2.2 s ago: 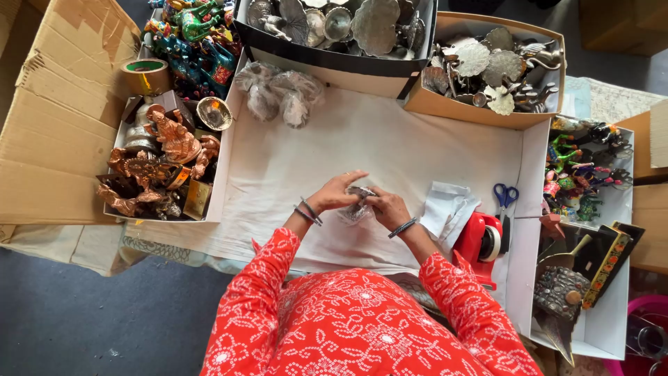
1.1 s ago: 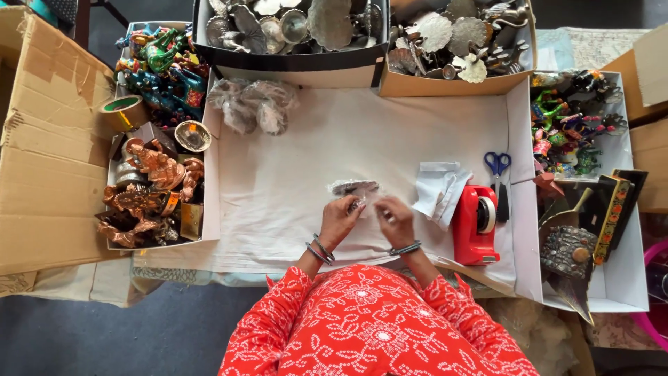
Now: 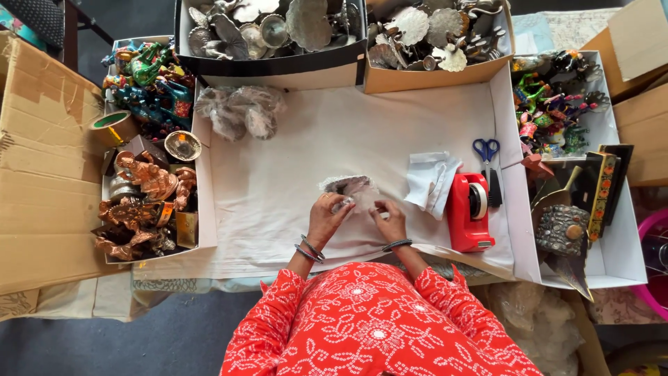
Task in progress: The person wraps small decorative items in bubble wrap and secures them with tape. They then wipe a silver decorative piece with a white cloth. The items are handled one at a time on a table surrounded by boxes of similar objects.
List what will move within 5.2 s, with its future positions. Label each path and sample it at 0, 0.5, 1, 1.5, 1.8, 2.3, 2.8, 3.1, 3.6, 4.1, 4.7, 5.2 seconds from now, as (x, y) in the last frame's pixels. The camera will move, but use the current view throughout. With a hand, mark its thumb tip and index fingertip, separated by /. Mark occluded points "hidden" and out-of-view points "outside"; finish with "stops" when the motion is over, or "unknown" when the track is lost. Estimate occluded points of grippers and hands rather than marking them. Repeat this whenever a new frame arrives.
silver ornament in bubble wrap: (350, 191) (347, 191) (345, 189) (346, 191) (344, 189) (342, 189) (337, 192) (340, 192) (337, 182) (329, 178) (335, 177) (334, 177)
left hand: (353, 205)/(346, 202) (356, 209)/(348, 196) (355, 207)/(346, 194) (355, 206)/(346, 194) (354, 206)/(346, 193) (353, 207)/(346, 191) (331, 183)/(318, 163) (350, 194)/(347, 156) (339, 175)/(333, 171) (326, 170)/(320, 172) (332, 171)/(325, 170) (331, 169)/(324, 168)
right hand: (370, 209)/(375, 203) (361, 196)/(361, 198) (380, 201)/(381, 195) (359, 199)/(358, 194) (355, 196)/(353, 192) (350, 184)/(355, 170) (350, 184)/(357, 176) (348, 182)/(358, 176) (341, 168)/(345, 154) (375, 206)/(378, 200) (490, 233)/(493, 232) (485, 232)/(489, 232)

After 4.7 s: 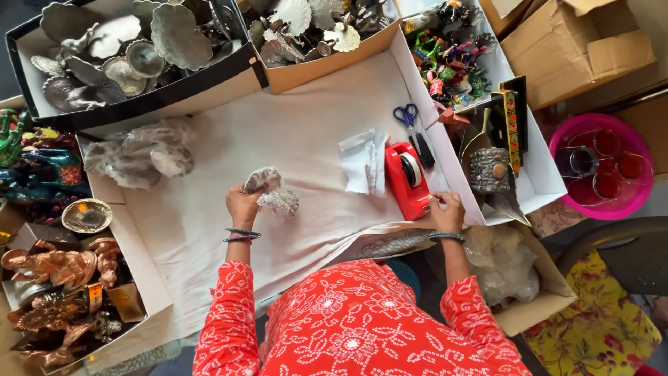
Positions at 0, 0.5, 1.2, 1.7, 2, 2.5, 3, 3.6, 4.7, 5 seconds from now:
left hand: (266, 185)/(258, 186) (264, 183)/(256, 184) (264, 184)/(259, 186) (268, 184)/(261, 188) (270, 185)/(262, 186) (268, 184)/(263, 186) (270, 186)/(263, 185) (271, 188)/(265, 186) (275, 184)/(269, 186) (280, 184)/(271, 186)
right hand: (432, 194)/(435, 192) (427, 195)/(431, 193) (429, 212)/(429, 215) (359, 200)/(363, 195) (273, 191)/(277, 187) (269, 181)/(272, 176) (273, 185)/(273, 179) (268, 183)/(269, 179) (444, 181)/(448, 181) (433, 194)/(435, 191)

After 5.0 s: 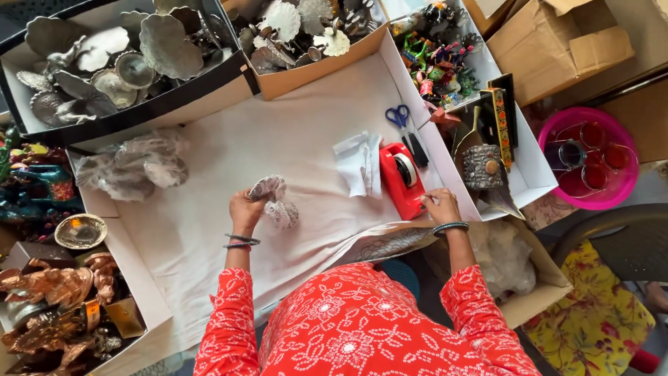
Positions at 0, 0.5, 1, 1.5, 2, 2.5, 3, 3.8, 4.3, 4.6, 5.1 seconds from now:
left hand: (271, 192)/(262, 196) (271, 192)/(262, 196) (272, 192)/(266, 192) (273, 194)/(266, 194) (271, 198)/(269, 198) (271, 199)/(270, 200) (267, 209)/(260, 184) (266, 200)/(267, 200) (266, 205)/(264, 207) (246, 213)/(242, 193) (268, 208)/(267, 185)
right hand: (423, 197)/(425, 193) (430, 213)/(427, 211) (429, 227)/(427, 231) (289, 201)/(293, 198) (279, 191)/(285, 191) (277, 152)/(302, 152) (307, 199)/(310, 196) (285, 220)/(290, 209) (285, 196)/(280, 186) (305, 206)/(301, 194) (289, 208)/(294, 206)

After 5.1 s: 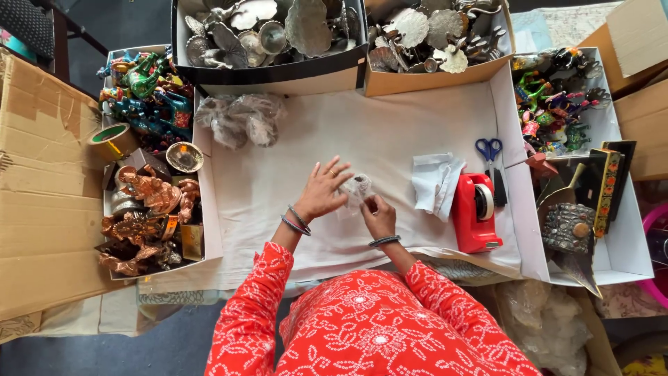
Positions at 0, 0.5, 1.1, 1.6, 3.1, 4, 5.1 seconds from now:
left hand: (345, 195)/(351, 174) (340, 204)/(342, 199) (353, 190)/(350, 163) (351, 181)/(351, 181) (351, 183)/(349, 179) (356, 182)/(358, 181) (352, 183)/(353, 183)
right hand: (361, 203)/(366, 203) (357, 205)/(355, 192) (350, 208)/(350, 192) (361, 184)/(364, 173) (349, 192)/(359, 189) (360, 188)/(364, 182) (358, 185)/(363, 188)

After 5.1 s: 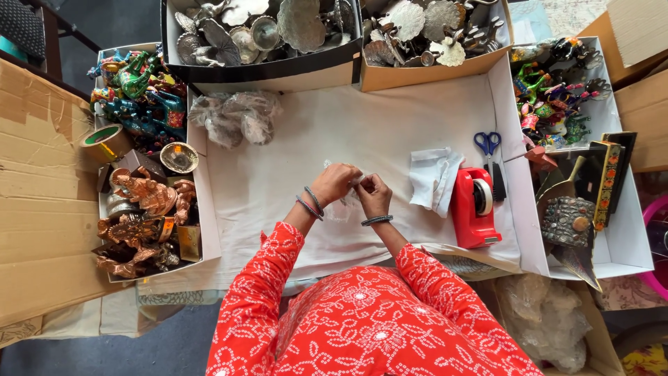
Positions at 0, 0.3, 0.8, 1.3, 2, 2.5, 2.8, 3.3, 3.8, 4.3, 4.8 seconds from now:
left hand: (351, 180)/(352, 180) (347, 179)/(355, 177) (350, 179)/(358, 175) (350, 177)/(356, 175) (349, 188)/(355, 177) (352, 180)/(352, 176) (352, 179)/(352, 175) (351, 178)/(352, 174) (351, 178)/(351, 174) (350, 177)/(351, 174) (346, 179)/(358, 147)
right hand: (357, 182)/(363, 184) (374, 190)/(376, 189) (349, 221)/(354, 199) (357, 192)/(358, 194) (357, 181)/(365, 176) (354, 182)/(364, 175) (351, 209)/(352, 208) (355, 194)/(357, 192) (349, 197)/(349, 190) (343, 210)/(340, 192) (350, 193)/(350, 189)

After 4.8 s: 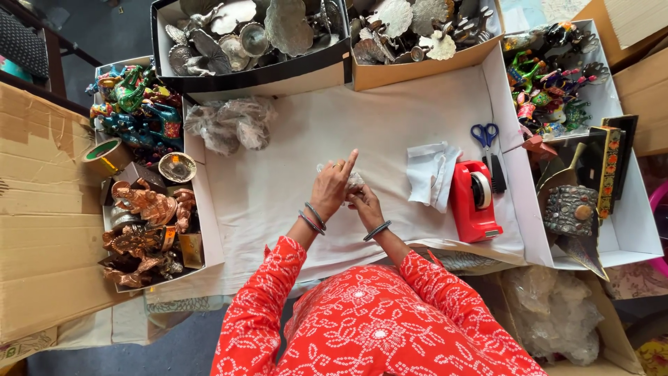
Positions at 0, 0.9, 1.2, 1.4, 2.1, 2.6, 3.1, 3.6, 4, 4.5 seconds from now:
silver ornament in bubble wrap: (349, 182) (337, 177) (336, 178) stops
left hand: (344, 181)/(354, 148) (342, 201)/(339, 196) (351, 204)/(343, 198) (340, 193)/(315, 183) (336, 192)/(322, 181) (337, 192)/(324, 182) (340, 192)/(326, 181) (344, 210)/(326, 200) (342, 196)/(333, 199) (340, 197)/(331, 198)
right hand: (350, 194)/(350, 190) (346, 185)/(343, 161) (346, 183)/(344, 172) (348, 184)/(345, 173) (351, 189)/(348, 165) (345, 186)/(345, 173) (342, 176)/(347, 174) (344, 176)/(345, 172) (345, 176)/(344, 175) (341, 192)/(341, 164)

